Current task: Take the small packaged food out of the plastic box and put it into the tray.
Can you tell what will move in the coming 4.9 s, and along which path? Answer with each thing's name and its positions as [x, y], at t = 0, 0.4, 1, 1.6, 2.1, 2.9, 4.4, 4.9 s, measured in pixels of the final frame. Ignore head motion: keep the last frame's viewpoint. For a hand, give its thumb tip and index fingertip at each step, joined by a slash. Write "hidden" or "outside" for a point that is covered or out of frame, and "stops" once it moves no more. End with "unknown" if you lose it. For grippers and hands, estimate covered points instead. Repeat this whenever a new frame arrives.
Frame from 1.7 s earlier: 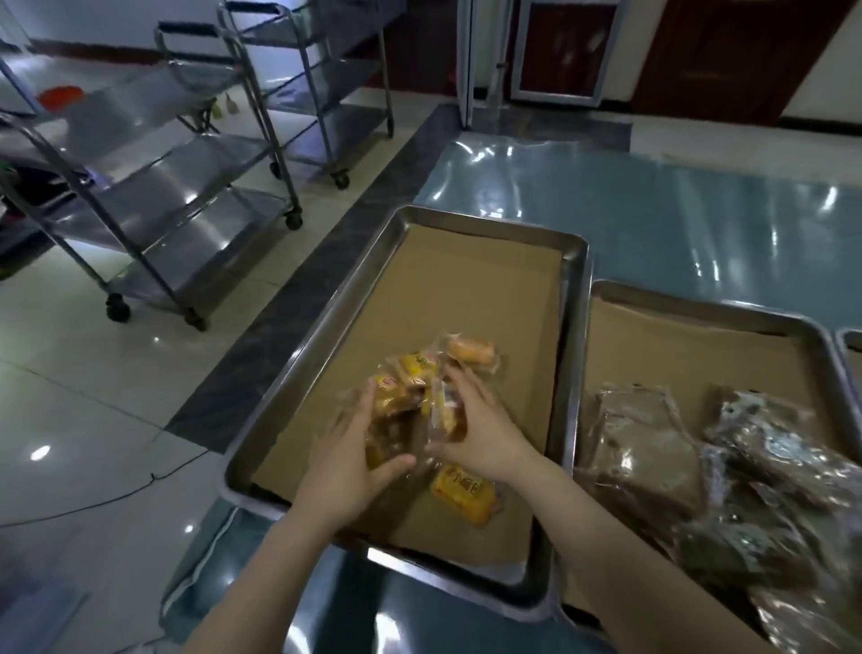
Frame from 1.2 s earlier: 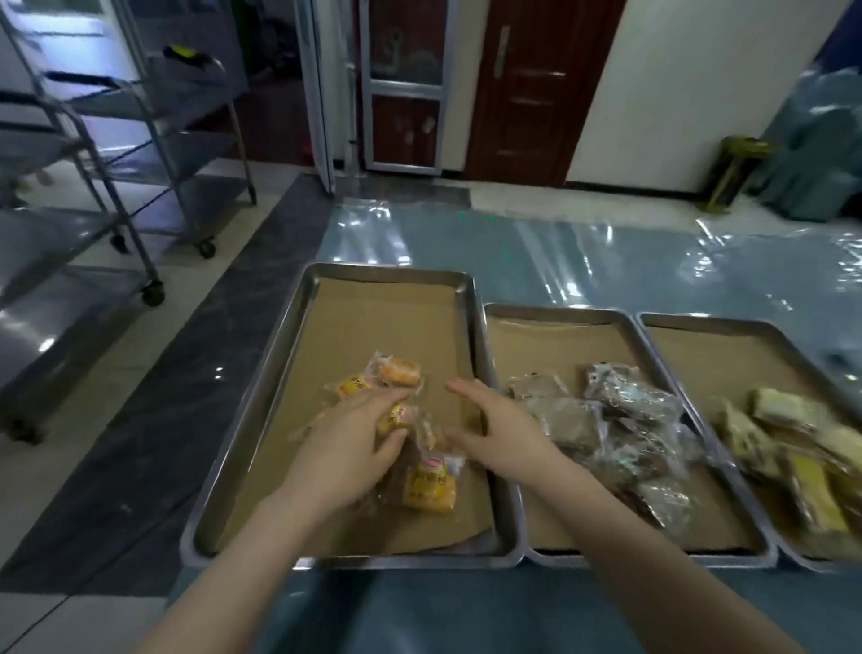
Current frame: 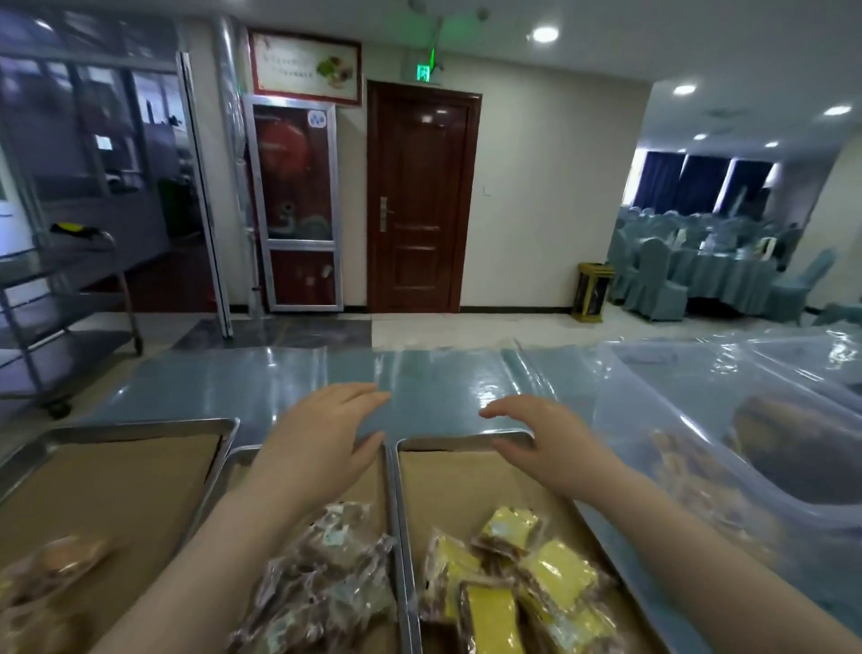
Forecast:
handful of yellow wrapped buns: hidden hidden [668, 452] [668, 452] [657, 450] [683, 366] outside outside
handful of yellow wrapped buns: hidden hidden [730, 443] [730, 443] [700, 436] [741, 357] [170, 611] [56, 648]
left hand: [387, 422]/[395, 375] [538, 385]/[538, 354] [702, 386]/[697, 365] [690, 466]/[666, 427] [679, 473]/[659, 431] [687, 372]/[683, 358] outside outside
right hand: [489, 437]/[476, 409] [646, 397]/[631, 379] [745, 414]/[724, 391] [702, 446]/[689, 425] [690, 477]/[666, 433] [739, 387]/[715, 355] [141, 623]/[144, 547] outside/[84, 570]

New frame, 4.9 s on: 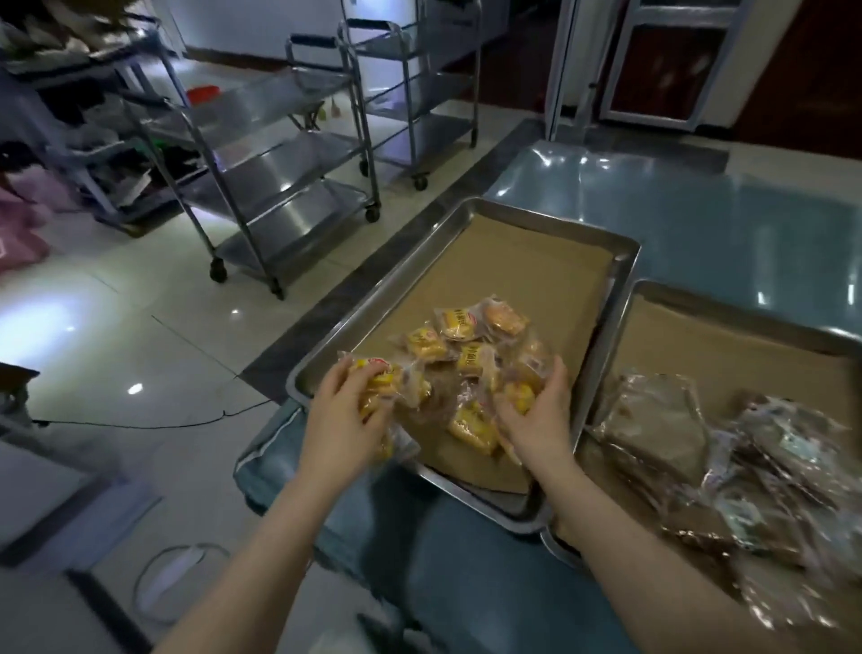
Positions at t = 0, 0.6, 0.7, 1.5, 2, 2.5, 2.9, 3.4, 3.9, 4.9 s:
handful of yellow wrapped buns: [381, 391] [408, 369] [413, 366] [413, 366] hidden hidden hidden hidden hidden hidden
handful of yellow wrapped buns: [520, 394] [514, 399] [510, 419] [510, 419] hidden hidden hidden hidden hidden hidden
left hand: [391, 397]/[387, 360] [425, 376]/[410, 332] [423, 375]/[405, 325] [789, 412]/[849, 320] outside unknown
right hand: [490, 392]/[552, 346] [447, 420]/[518, 377] [454, 405]/[520, 367] outside outside unknown

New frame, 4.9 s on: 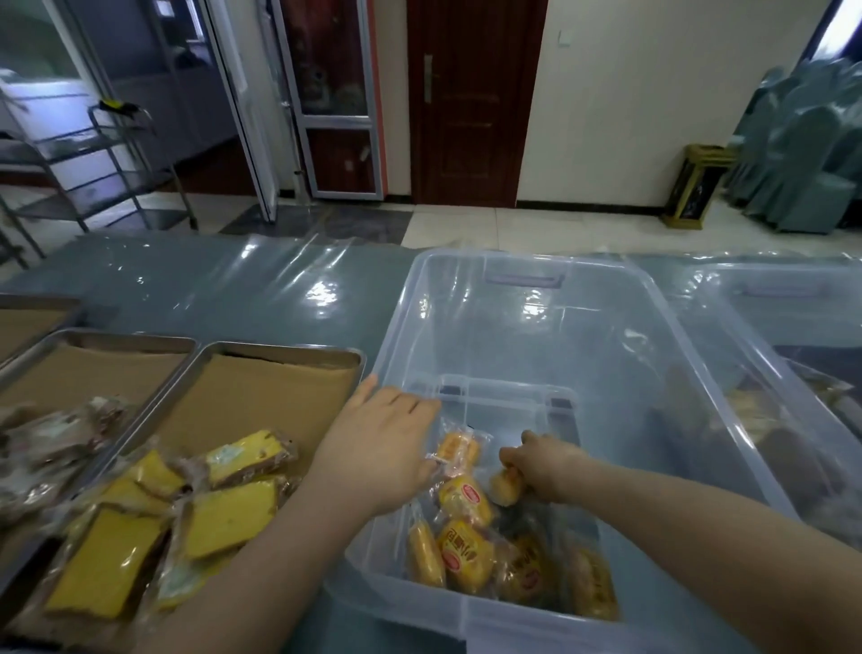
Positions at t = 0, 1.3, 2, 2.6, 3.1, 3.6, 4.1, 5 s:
pair of yellow wrapped buns: [462, 477] [469, 480] [481, 358] [47, 254] outside outside outside hidden
handful of yellow wrapped buns: [512, 483] [541, 470] [537, 365] [149, 250] outside outside outside outside
left hand: [450, 450]/[448, 385] [468, 513]/[475, 444] [476, 387]/[488, 336] [117, 307]/[67, 224] outside outside outside outside
right hand: [529, 481]/[513, 463] [552, 464]/[539, 446] [557, 365]/[542, 344] [193, 279]/[154, 225] outside outside outside outside

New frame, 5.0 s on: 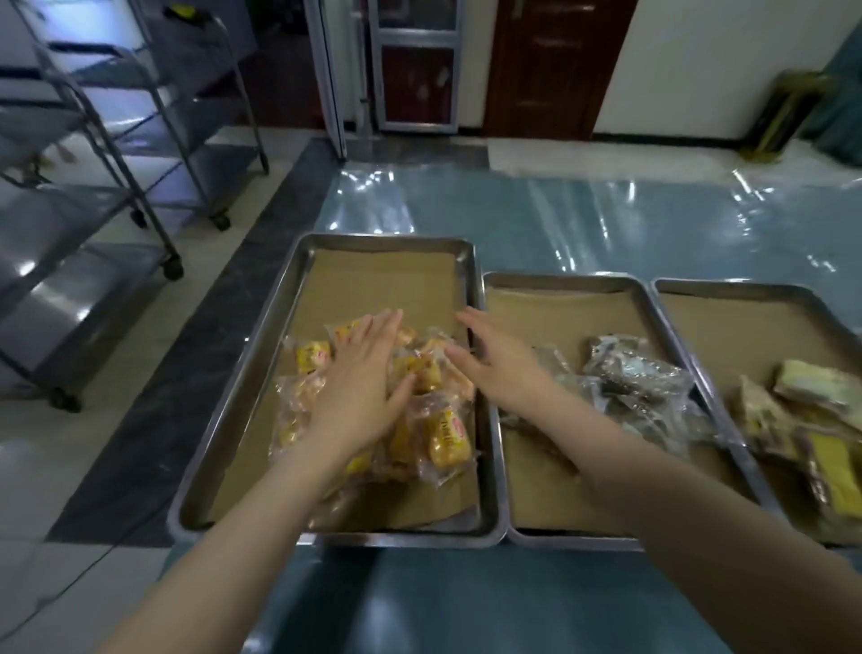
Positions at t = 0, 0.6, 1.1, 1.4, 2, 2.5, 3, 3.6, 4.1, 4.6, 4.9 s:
left hand: [417, 369]/[399, 301] outside outside outside outside outside outside outside outside outside outside
right hand: [445, 347]/[455, 312] outside outside outside outside outside outside outside outside outside outside

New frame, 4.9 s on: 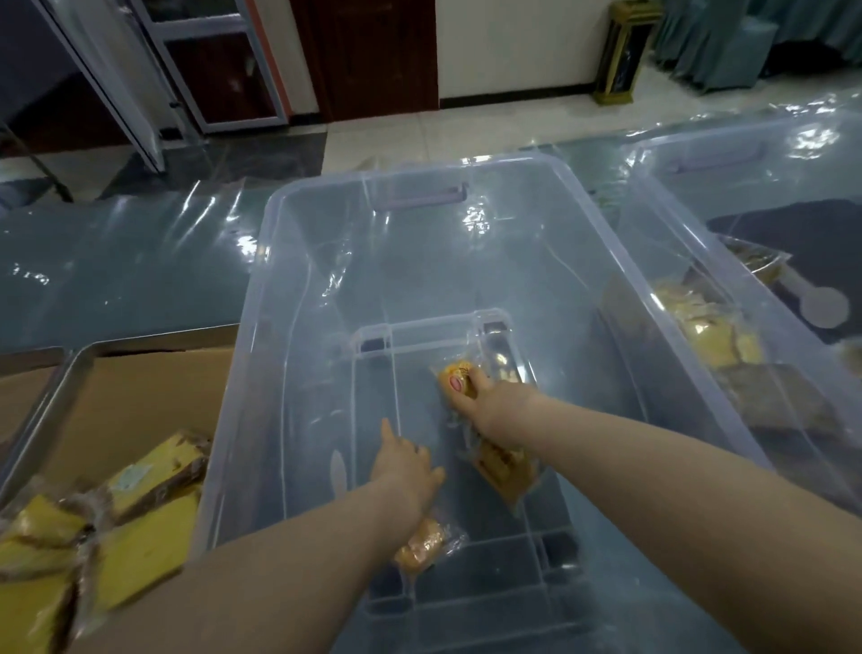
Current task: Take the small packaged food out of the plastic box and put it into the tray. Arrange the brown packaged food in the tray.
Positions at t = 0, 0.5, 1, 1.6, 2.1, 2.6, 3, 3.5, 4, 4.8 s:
bunch of three yellow wrapped buns: [488, 429] [479, 392] [397, 283] outside outside outside outside outside outside outside
single wrapped golden bun: [422, 542] [446, 448] [319, 307] outside outside outside outside outside outside outside
left hand: [420, 493]/[433, 457] [426, 410]/[433, 389] [277, 312]/[282, 276] outside outside outside outside outside outside outside
right hand: [490, 417]/[445, 377] [475, 381]/[437, 349] [424, 274]/[367, 227] outside outside outside outside outside outside outside

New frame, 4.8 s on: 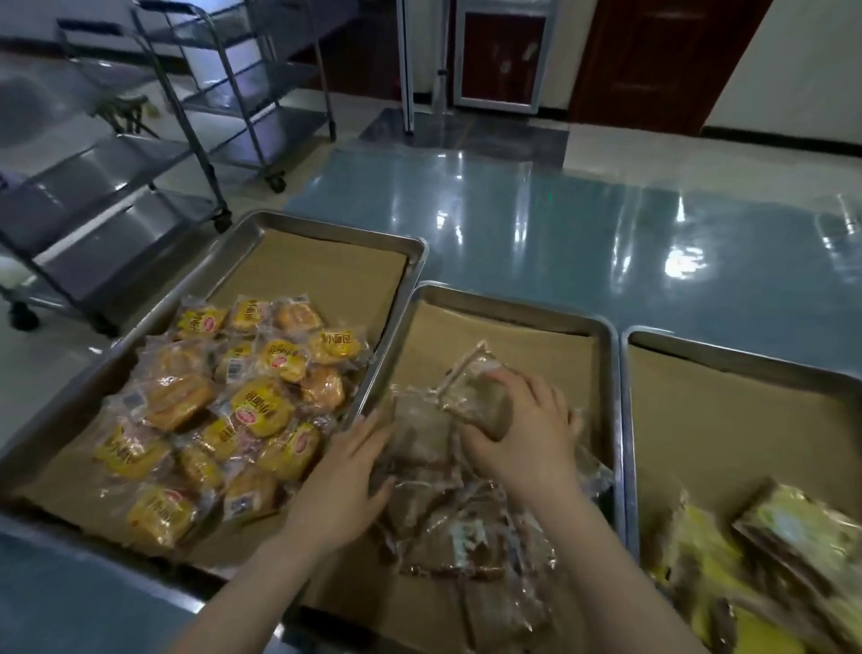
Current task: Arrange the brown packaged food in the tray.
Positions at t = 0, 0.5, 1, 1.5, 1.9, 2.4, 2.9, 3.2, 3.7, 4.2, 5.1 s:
brown bread slice in clear wrapper: [420, 434] [436, 391] [449, 344] [449, 338] [463, 338] [453, 323] stops
brown bread slice in clear wrapper: [488, 394] [544, 355] [554, 352] [557, 350] [557, 355] [554, 351] [550, 342] stops
brown bread slice in clear wrapper: [418, 510] [418, 510] [418, 510] [418, 510] [418, 510] [418, 510] [418, 510] [418, 510] [420, 479] [422, 421] [437, 386]
brown bread slice in clear wrapper: hidden [526, 398] [526, 398] [526, 398] [526, 398] [526, 398] [526, 398] [527, 408] [546, 438] [525, 400] [541, 401]
left hand: [397, 473]/[398, 412] [447, 432]/[438, 384] [463, 378]/[486, 346] [474, 366]/[471, 329] [488, 387]/[509, 360] [491, 380]/[496, 341] [473, 374]/[479, 339] [424, 429]/[428, 410] [432, 526]/[427, 452] [431, 454]/[433, 411] [458, 436]/[456, 385]
right hand: [465, 425]/[483, 368] [539, 377]/[527, 359] [514, 382]/[519, 341] [523, 375]/[524, 365] [524, 384]/[518, 358] [522, 391]/[516, 363] [525, 377]/[523, 352] [527, 419]/[538, 390] [550, 451]/[562, 425] [519, 443]/[510, 407] [492, 429]/[503, 383]

